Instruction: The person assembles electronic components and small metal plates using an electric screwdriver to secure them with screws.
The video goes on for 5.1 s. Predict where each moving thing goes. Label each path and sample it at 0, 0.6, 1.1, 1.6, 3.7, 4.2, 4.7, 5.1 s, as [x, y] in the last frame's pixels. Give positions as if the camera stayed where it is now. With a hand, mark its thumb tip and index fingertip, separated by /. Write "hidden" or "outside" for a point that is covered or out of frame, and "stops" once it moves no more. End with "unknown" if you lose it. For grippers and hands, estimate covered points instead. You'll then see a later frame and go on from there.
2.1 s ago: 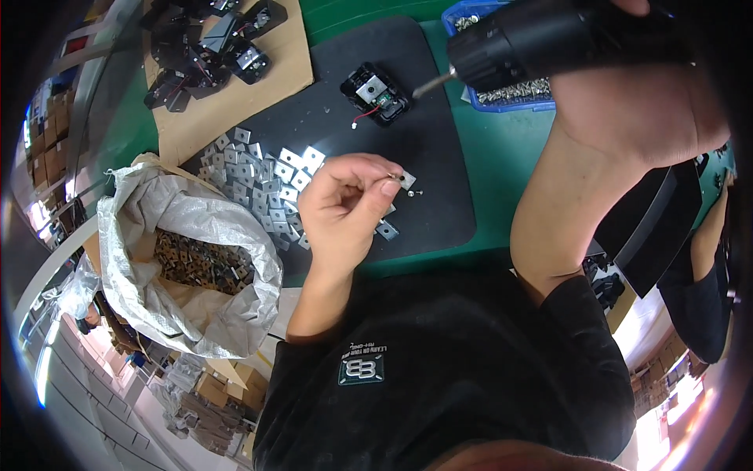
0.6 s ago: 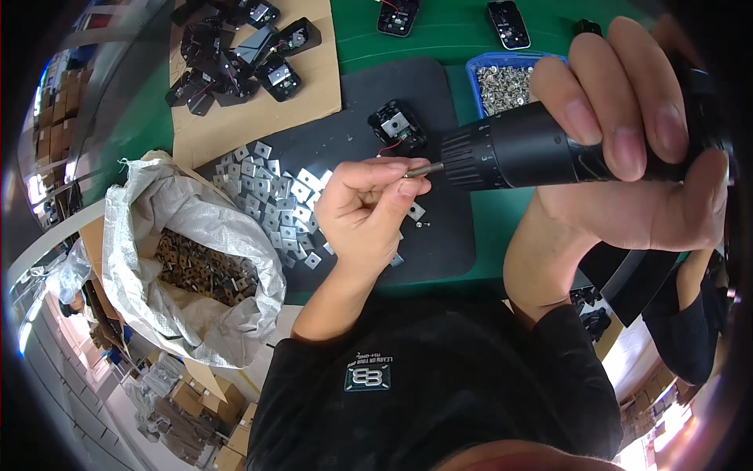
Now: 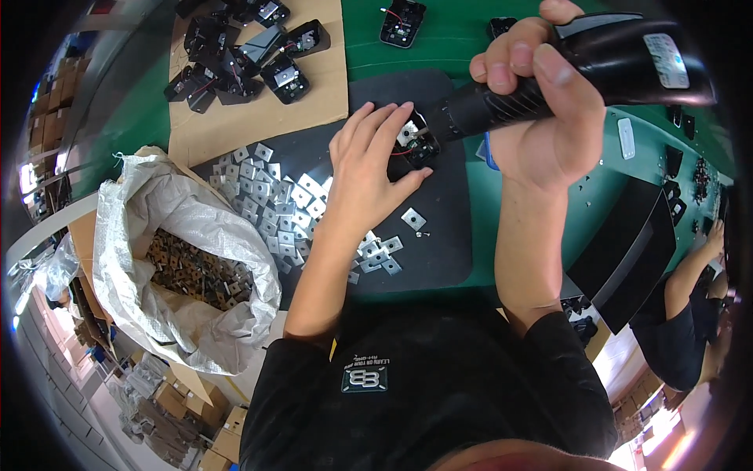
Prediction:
black electric screwdriver: [571, 73] [547, 65] [531, 60] [520, 62] [588, 105] [591, 109] [594, 114] [597, 111]
black plastic housing with red wire: [402, 24] [402, 24] [402, 24] [402, 24] [386, 162] stops
small square metal plate: hidden hidden hidden hidden hidden [334, 211] [361, 151] [387, 156]
left hand: [417, 172]/[410, 109] [426, 168]/[400, 102] [427, 167]/[404, 101] [424, 169]/[406, 103] [390, 198]/[375, 124] [339, 212]/[330, 203] [354, 163]/[344, 152] [379, 161]/[374, 148]

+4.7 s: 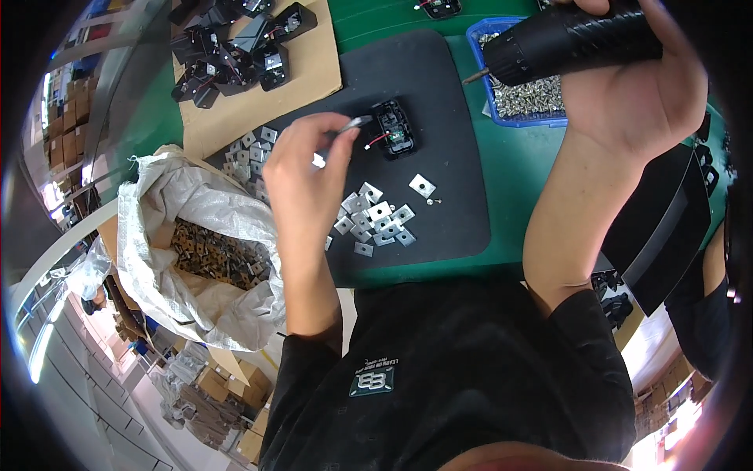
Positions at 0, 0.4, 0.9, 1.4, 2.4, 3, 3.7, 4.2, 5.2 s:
black electric screwdriver: [582, 38] [588, 36] [596, 21] [568, 12] hidden hidden hidden [568, 31] outside
black plastic housing with red wire: [393, 127] [393, 127] [396, 125] [393, 127] [406, 113] [406, 113] [406, 113] [406, 113] [407, 104]
small square metal plate: [356, 122] [386, 125] [389, 119] [389, 120] hidden hidden hidden [403, 127] [408, 107]
small silver screw: hidden hidden hidden hidden hidden [432, 117] [413, 135] [405, 91] hidden
left hand: [351, 135]/[339, 126] [378, 130]/[371, 118] [383, 123]/[387, 95] [391, 125]/[386, 98] [449, 112]/[444, 79] [435, 126]/[440, 93] [415, 147]/[416, 107] [402, 174]/[382, 91] [424, 143]/[394, 82]

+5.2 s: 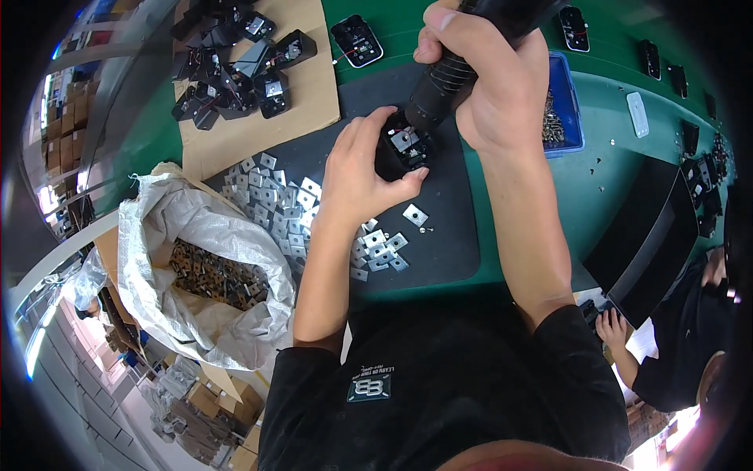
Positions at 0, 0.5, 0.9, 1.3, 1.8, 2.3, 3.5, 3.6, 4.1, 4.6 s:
black electric screwdriver: [482, 35] [468, 37] [461, 36] [444, 48] [470, 39] [606, 67] [581, 63] [581, 62] [558, 78] [460, 107]
black plastic housing with red wire: [406, 144] [406, 146] [407, 144] [409, 162] [403, 153] [351, 144] hidden hidden hidden hidden
black plastic housing with red wire: [356, 41] [356, 41] [356, 41] [356, 41] [356, 41] [356, 41] [342, 47] [349, 59] [393, 147] [393, 147]
left hand: [419, 173]/[392, 113] [421, 174]/[394, 114] [420, 173]/[394, 115] [413, 188]/[397, 124] [415, 183]/[399, 117] [325, 192]/[374, 137] [355, 68]/[335, 12] [367, 81]/[343, 20] [360, 181]/[352, 150] [354, 207]/[349, 189]
right hand: [433, 12]/outside [409, 27]/[417, 3] [398, 33]/[410, 9] [385, 78]/[368, 21] [417, 37]/outside [632, 49]/outside outside outside outside [394, 33]/outside

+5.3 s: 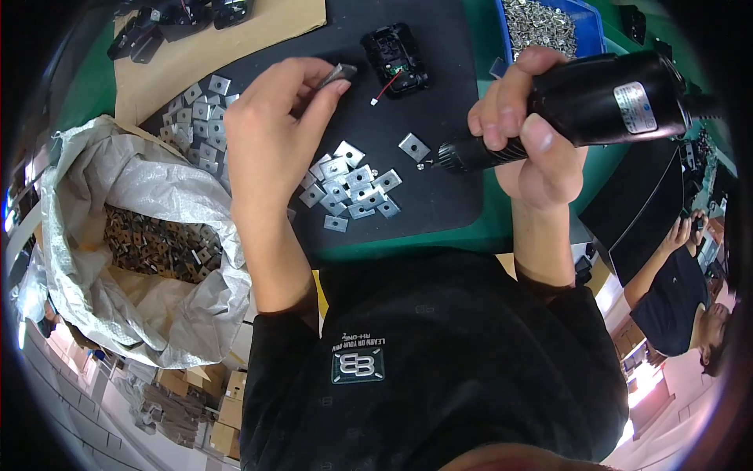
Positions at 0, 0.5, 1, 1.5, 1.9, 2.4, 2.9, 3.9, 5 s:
black electric screwdriver: [565, 114] [573, 153] [589, 172] [608, 205] [607, 240] [605, 229] [554, 171] [591, 190] [596, 188]
small square metal plate: [338, 75] [388, 64] [395, 54] stops
small silver screw: [429, 162] [434, 170] [438, 179] [431, 190] [437, 195] [453, 194] [424, 168] [442, 177] [427, 165]
left hand: [342, 87]/[324, 76] [385, 70]/[369, 59] [387, 54]/[381, 24] [433, 214]/[386, 177] [457, 224]/[420, 176] [442, 195]/[432, 166] [404, 156]/[415, 146] [430, 178]/[439, 158] [436, 194]/[427, 143]
right hand: [532, 138]/[508, 41] [559, 198]/[559, 99] [594, 219]/[599, 116] [659, 289]/[694, 182] [647, 346]/[709, 260] [656, 326]/[708, 242] [556, 201]/[576, 107] [645, 262]/[673, 167] [657, 269]/[692, 179]

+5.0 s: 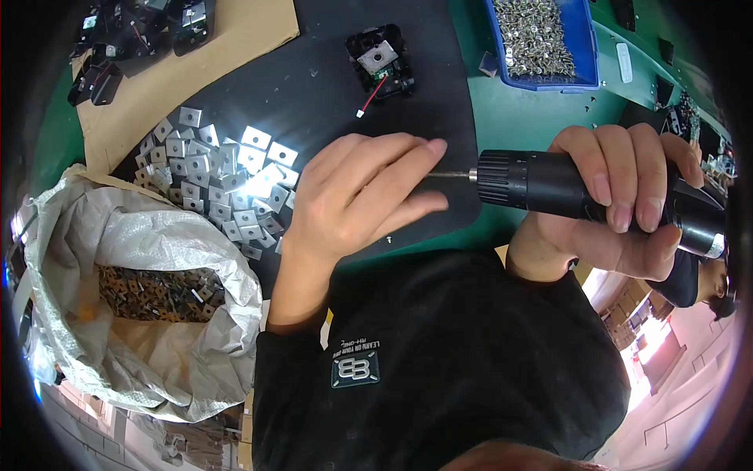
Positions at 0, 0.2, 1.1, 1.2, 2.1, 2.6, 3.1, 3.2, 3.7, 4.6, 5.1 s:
black electric screwdriver: [606, 193] [614, 185] [582, 98] [583, 98] [579, 132] [613, 143] [608, 154] [609, 154] [608, 142] [577, 204] [539, 207]
black plastic housing with red wire: [381, 64] [381, 64] [400, 97] [402, 97] [393, 97] [268, 57] hidden hidden hidden hidden hidden
black plastic housing with red wire: hidden hidden hidden hidden hidden outside outside outside outside [406, 117] [406, 117]
small square metal plate: [378, 58] [382, 64] [396, 86] [398, 86] [390, 88] hidden hidden hidden hidden hidden hidden
small square metal plate: hidden hidden hidden hidden hidden hidden hidden hidden hidden [322, 188] [340, 191]
small silver screw: [426, 174] [433, 159] [385, 82] [390, 83] hidden hidden hidden hidden hidden hidden hidden
left hand: [439, 203]/[426, 155] [412, 156]/[401, 51] [413, 134]/[399, 55] [414, 132]/[402, 55] [410, 133]/[402, 52] [219, 73]/[233, 37] unknown
right hand: [664, 268]/[697, 185] [676, 263]/[704, 185] [654, 189]/[691, 99] unknown

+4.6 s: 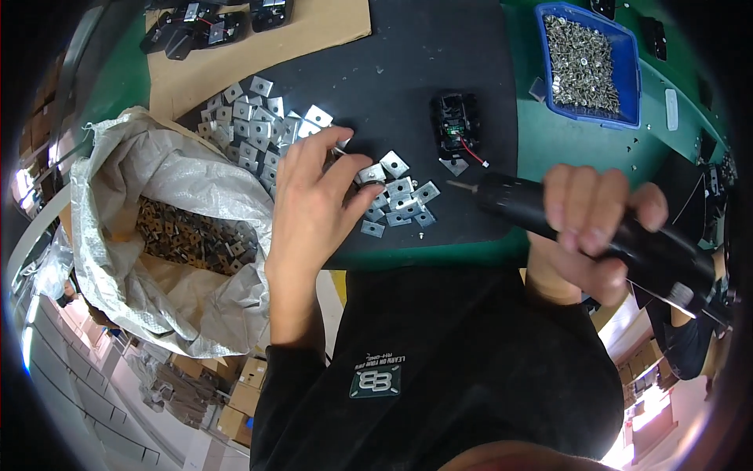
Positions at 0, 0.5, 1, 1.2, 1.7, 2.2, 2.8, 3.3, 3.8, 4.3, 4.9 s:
black electric screwdriver: [594, 227] [558, 221] [608, 248] [616, 242] [630, 242] [655, 264] [653, 275] [648, 263] [638, 199] [608, 158] [603, 179]
black plastic housing with red wire: [455, 124] [455, 124] [455, 124] [455, 124] [451, 120] [441, 109] [441, 109] [441, 109] [447, 123] stops
small square metal plate: [371, 174] [387, 180] [439, 136] [455, 127] [449, 113] [440, 102] [440, 102] [440, 102] [449, 111] [454, 112] [453, 105]
small silver screw: hidden hidden [455, 194] [466, 191] [493, 193] [515, 194] [500, 202] [490, 189] [459, 113] hidden hidden
left hand: [368, 191]/[365, 165] [380, 186]/[375, 174] [434, 143]/[425, 129] [448, 137]/[442, 124] [442, 116]/[448, 79] [493, 222]/[495, 177] [486, 216]/[492, 190] [479, 212]/[482, 164] [450, 156]/[455, 79] [455, 157]/[464, 82] [453, 154]/[459, 78]
right hand: [610, 307]/[661, 226] [525, 258]/[574, 182] [611, 311]/[655, 247] [614, 301]/[653, 242] [625, 306]/[663, 248] [665, 337]/[711, 287] [660, 363]/[709, 321] [652, 360]/[706, 310] [649, 289]/[716, 212] [625, 235]/[683, 142] [570, 234]/[644, 180]

